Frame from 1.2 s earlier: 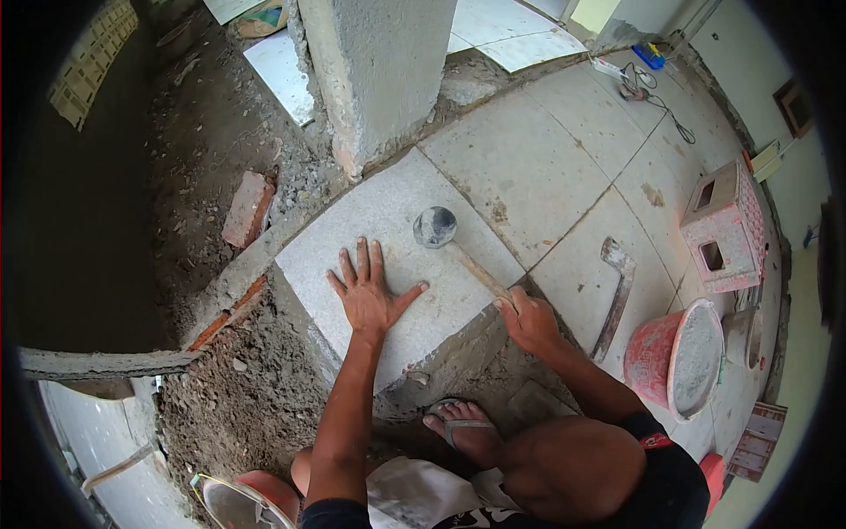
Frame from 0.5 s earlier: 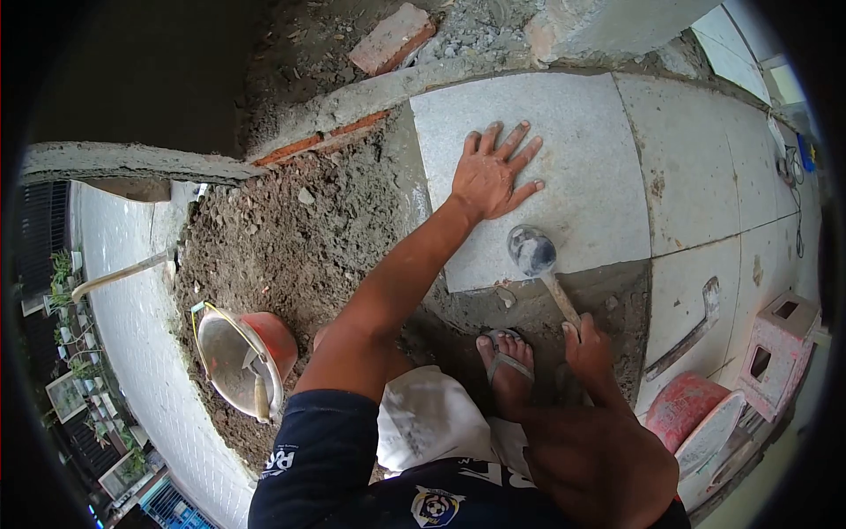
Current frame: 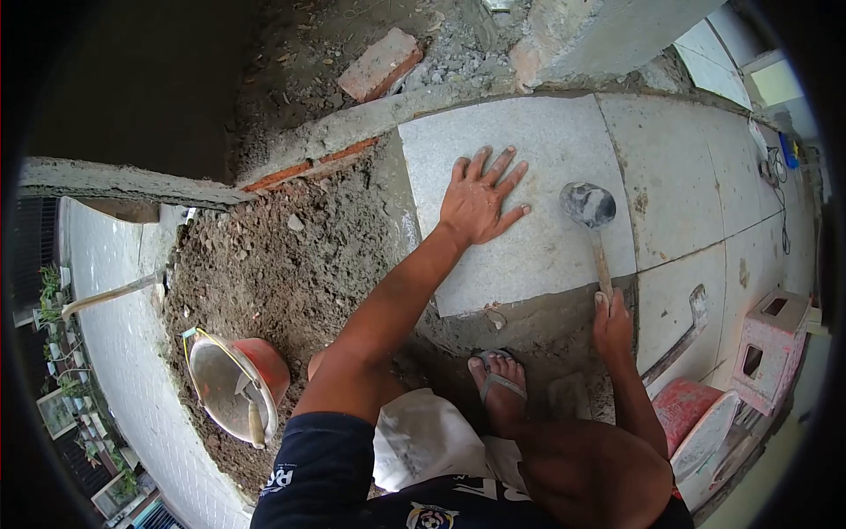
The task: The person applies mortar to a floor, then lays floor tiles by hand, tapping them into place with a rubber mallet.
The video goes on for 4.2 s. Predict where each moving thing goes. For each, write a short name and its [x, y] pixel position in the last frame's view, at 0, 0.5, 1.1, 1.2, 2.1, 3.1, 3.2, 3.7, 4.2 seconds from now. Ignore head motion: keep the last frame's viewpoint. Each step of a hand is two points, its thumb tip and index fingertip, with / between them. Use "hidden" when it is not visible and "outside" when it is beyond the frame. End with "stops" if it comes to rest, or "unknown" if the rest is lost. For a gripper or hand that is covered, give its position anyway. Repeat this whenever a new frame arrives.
rubber mallet with wooden handle: [596, 238] [601, 213] [618, 211] [615, 211] [579, 143] [581, 149] [584, 147] [651, 195] [709, 271]
left hand: [526, 207]/[523, 163] [527, 209]/[523, 164] [529, 209]/[531, 164] [529, 209]/[531, 165] [533, 215]/[514, 148] unknown
right hand: [597, 296]/[603, 301] [613, 272]/[618, 280] [614, 273]/[621, 284] [614, 275]/[621, 285] [590, 211]/[600, 222] [594, 213]/[603, 221] [596, 211]/[604, 219] [641, 255]/[645, 264] [648, 321]/[665, 313]

